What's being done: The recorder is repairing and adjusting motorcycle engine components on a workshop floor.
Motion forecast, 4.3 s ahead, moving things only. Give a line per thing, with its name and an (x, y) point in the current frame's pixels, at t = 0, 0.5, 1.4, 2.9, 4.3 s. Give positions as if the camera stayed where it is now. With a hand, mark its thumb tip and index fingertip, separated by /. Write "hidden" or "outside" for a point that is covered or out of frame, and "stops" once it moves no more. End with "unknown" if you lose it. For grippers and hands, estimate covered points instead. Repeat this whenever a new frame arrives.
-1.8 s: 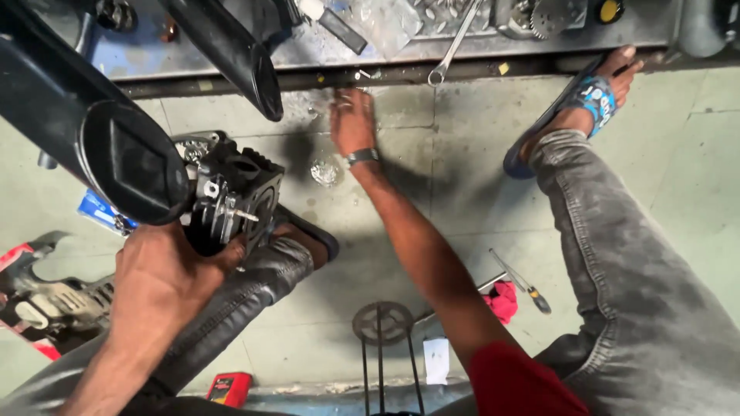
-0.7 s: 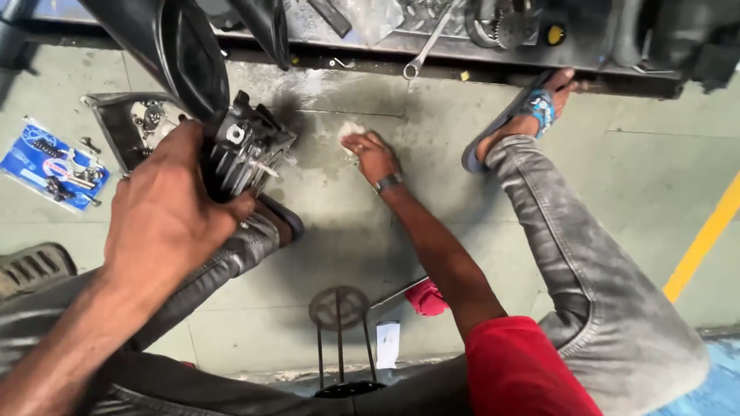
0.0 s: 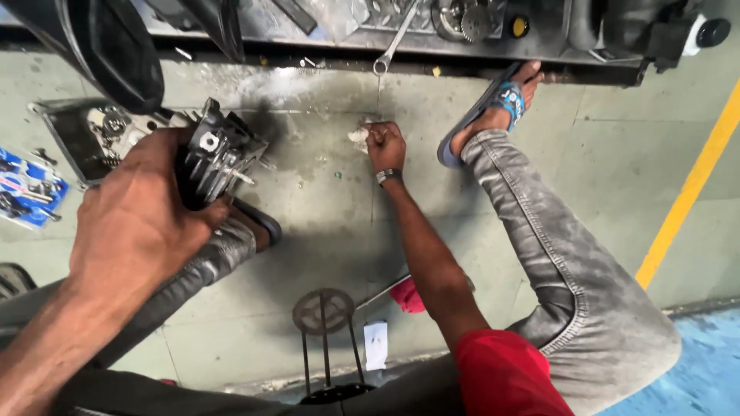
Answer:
small crumpled white rag: (361, 136) (367, 130) (333, 195) (352, 137) (339, 106)
right hand: (372, 135)/(369, 124) (374, 133)/(379, 122) (347, 194)/(350, 185) (356, 141)/(359, 131) (350, 112)/(351, 106)

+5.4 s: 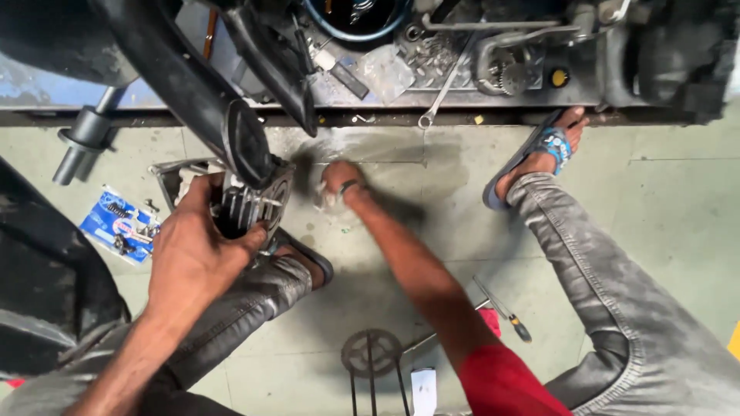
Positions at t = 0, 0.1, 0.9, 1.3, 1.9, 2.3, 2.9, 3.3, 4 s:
black finned engine cylinder head: (252, 202) (255, 204) (263, 199) (262, 195) (262, 197) (264, 202) (264, 207) (257, 205) (267, 216)
small crumpled white rag: (326, 193) (333, 193) (376, 196) (382, 193) (392, 187) (342, 165) (343, 162) (307, 195) (310, 217)
left hand: (258, 234)/(223, 185) (263, 231)/(228, 180) (264, 233)/(231, 183) (268, 233)/(235, 177) (266, 235)/(234, 188) (268, 239)/(239, 188) (268, 245)/(236, 192) (261, 239)/(232, 191) (266, 254)/(237, 215)
right hand: (325, 179)/(327, 172) (321, 149)/(328, 141) (372, 193)/(373, 190) (287, 175)/(280, 162) (393, 191)/(390, 188) (343, 177)/(341, 160) (344, 168)/(347, 164) (318, 205)/(313, 194) (325, 222)/(321, 210)

